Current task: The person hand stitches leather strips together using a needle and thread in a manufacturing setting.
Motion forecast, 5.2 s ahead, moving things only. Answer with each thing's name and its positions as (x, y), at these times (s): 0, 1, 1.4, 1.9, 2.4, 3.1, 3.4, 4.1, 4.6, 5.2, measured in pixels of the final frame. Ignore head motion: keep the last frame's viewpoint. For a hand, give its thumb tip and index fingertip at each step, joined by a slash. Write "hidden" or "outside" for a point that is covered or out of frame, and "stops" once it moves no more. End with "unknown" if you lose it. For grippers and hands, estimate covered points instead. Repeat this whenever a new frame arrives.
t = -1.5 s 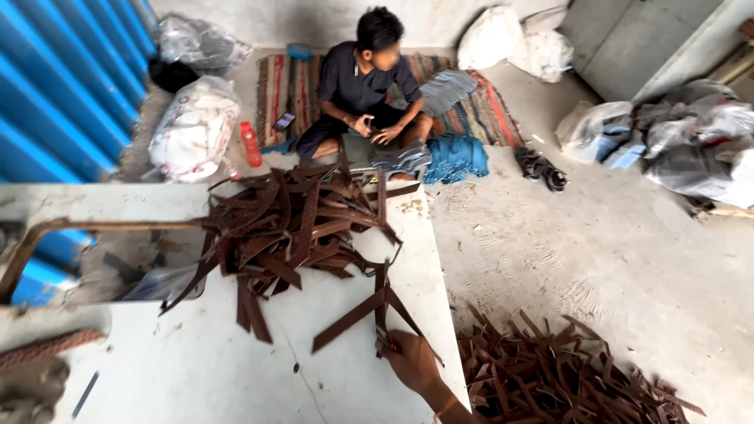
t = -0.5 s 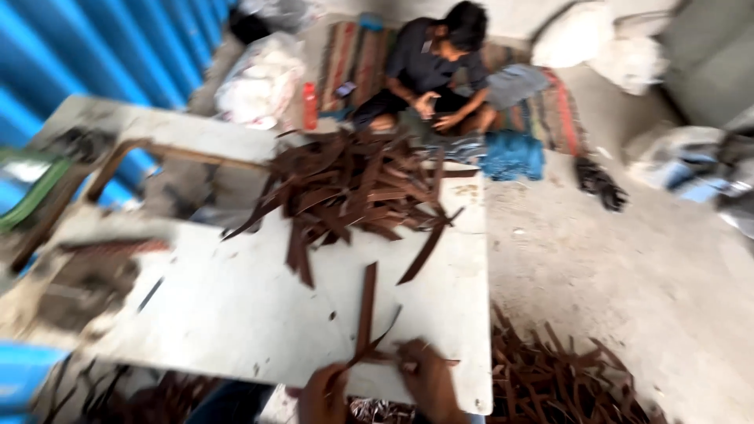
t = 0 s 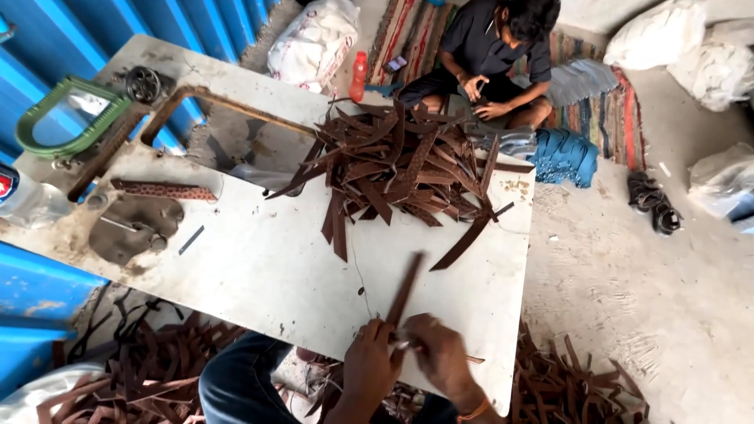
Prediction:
small thread snips with red handle: (404, 345) (424, 347) (412, 340) (407, 337) (411, 335) (405, 331) (408, 336) (408, 340) (409, 335) (411, 332)
left hand: (396, 348)/(390, 328) (392, 327)/(391, 329) (393, 328)/(391, 330) (393, 328)/(392, 331) (389, 332)/(388, 330) (390, 329)/(389, 330) (388, 326)/(389, 329) (389, 331)/(389, 329) (390, 334)/(388, 329) (384, 331)/(382, 327)
right hand: (417, 332)/(408, 329) (413, 344)/(421, 319) (416, 340)/(417, 331) (414, 340)/(414, 333) (415, 339)/(415, 332) (411, 333)/(411, 328) (415, 339)/(411, 330) (414, 344)/(411, 336) (411, 339)/(410, 329) (416, 334)/(414, 327)

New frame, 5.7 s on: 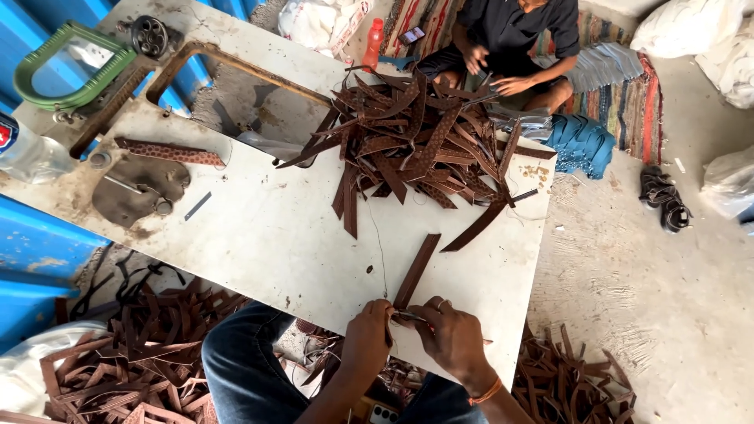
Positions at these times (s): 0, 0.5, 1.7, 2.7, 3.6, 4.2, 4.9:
small thread snips with red handle: (410, 316) (408, 312) (405, 316) (444, 338) (489, 246) (530, 300) (446, 321)
brown leather V-shaped strap: (404, 294) (403, 293) (401, 294) (427, 314) hidden hidden hidden
brown leather V-shaped strap: (487, 216) (487, 216) (487, 216) (487, 216) (487, 216) (500, 274) (405, 300)
left hand: (388, 321)/(386, 310) (380, 313)/(382, 309) (381, 322)/(378, 311) (321, 357)/(330, 364) (379, 365)/(383, 361) (377, 361)/(380, 358) (387, 324)/(390, 309)
right hand: (414, 319)/(412, 311) (414, 317)/(413, 309) (405, 322)/(408, 310) (425, 337)/(422, 327) (468, 248)/(490, 242) (512, 292)/(516, 285) (427, 316)/(438, 306)

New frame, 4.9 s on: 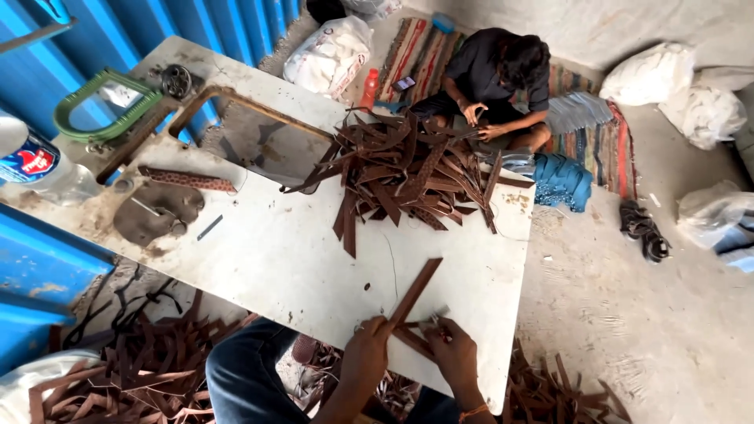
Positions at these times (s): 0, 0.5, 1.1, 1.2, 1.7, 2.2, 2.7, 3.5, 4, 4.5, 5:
small thread snips with red handle: (442, 331) (428, 342) (418, 334) (417, 331) (414, 332) (418, 331) (409, 324) (410, 323) (412, 332) (410, 332) (405, 328)
left hand: (385, 335)/(388, 321) (406, 349)/(397, 334) (399, 325)/(398, 326) (399, 329)/(396, 326) (398, 339)/(396, 330) (394, 326)/(390, 327) (398, 338)/(395, 329) (389, 329)/(388, 324) (389, 320)/(388, 322) (388, 321)/(388, 321) (385, 339)/(380, 326)
right hand: (424, 326)/(433, 317) (412, 335)/(417, 331) (418, 335)/(422, 323) (421, 334)/(423, 324) (417, 332)/(416, 328) (419, 333)/(418, 324) (412, 327)/(414, 321) (410, 327)/(410, 321) (410, 334)/(412, 326) stops

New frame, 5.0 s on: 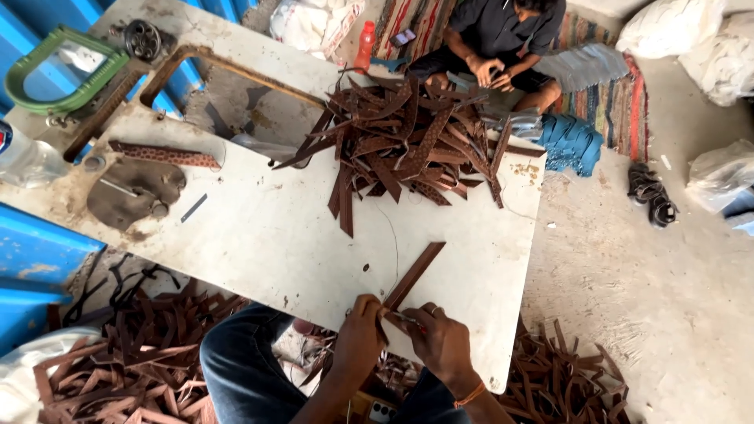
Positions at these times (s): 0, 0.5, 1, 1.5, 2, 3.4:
left hand: (383, 327)/(378, 314) (382, 324)/(379, 311) (373, 322)/(372, 310) (364, 316)/(367, 310) stops

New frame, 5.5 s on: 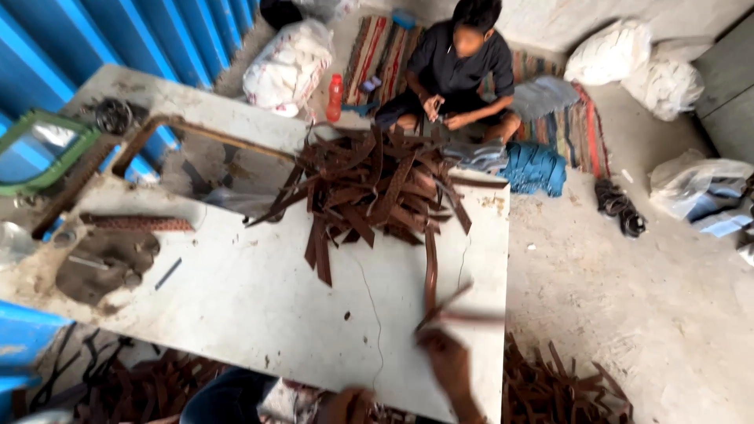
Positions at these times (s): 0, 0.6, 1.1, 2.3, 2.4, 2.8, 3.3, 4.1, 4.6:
small thread snips with red handle: hidden (447, 374) (427, 357) (384, 366) (383, 365) (399, 370) (390, 363) (383, 362) (380, 359)
brown leather V-shaped strap: (434, 318) (385, 355) (373, 353) (375, 345) (374, 344) stops
left hand: (367, 405)/(366, 403) (390, 373)/(386, 358) (378, 373)/(378, 366) (373, 359)/(372, 362) (372, 358)/(369, 361) (363, 357)/(367, 358) (370, 356)/(370, 358) (368, 352)/(369, 356) (365, 348)/(366, 353)
right hand: (425, 336)/(424, 331) (434, 377)/(441, 364) (414, 367)/(423, 359) (387, 374)/(387, 362) (385, 373)/(386, 361) (394, 368)/(393, 355) (390, 368)/(391, 359) stops

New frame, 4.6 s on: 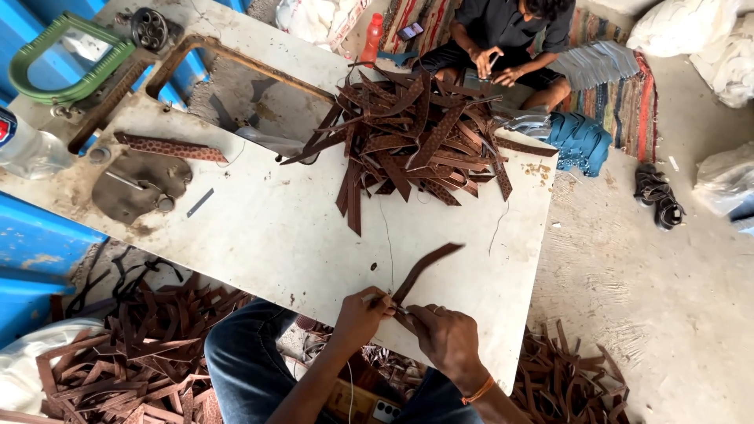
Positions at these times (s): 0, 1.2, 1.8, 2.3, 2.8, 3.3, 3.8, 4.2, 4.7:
small thread snips with red handle: (403, 310) (409, 320) (414, 320) (420, 313) (422, 323) (418, 316) (416, 312) (415, 308) (421, 311)
left hand: (388, 298)/(388, 303) (389, 305)/(390, 307) (382, 302)/(385, 306) (391, 302)/(387, 303) (399, 304)/(393, 306) (396, 305)/(393, 303) (395, 308)/(392, 304) (392, 317)/(393, 303) (396, 308)/(392, 304)
right hand: (410, 316)/(411, 312) (402, 327)/(416, 301) (403, 321)/(408, 314) (419, 319)/(418, 307) (420, 327)/(426, 309) (417, 321)/(421, 309) (417, 316)/(418, 307) stops

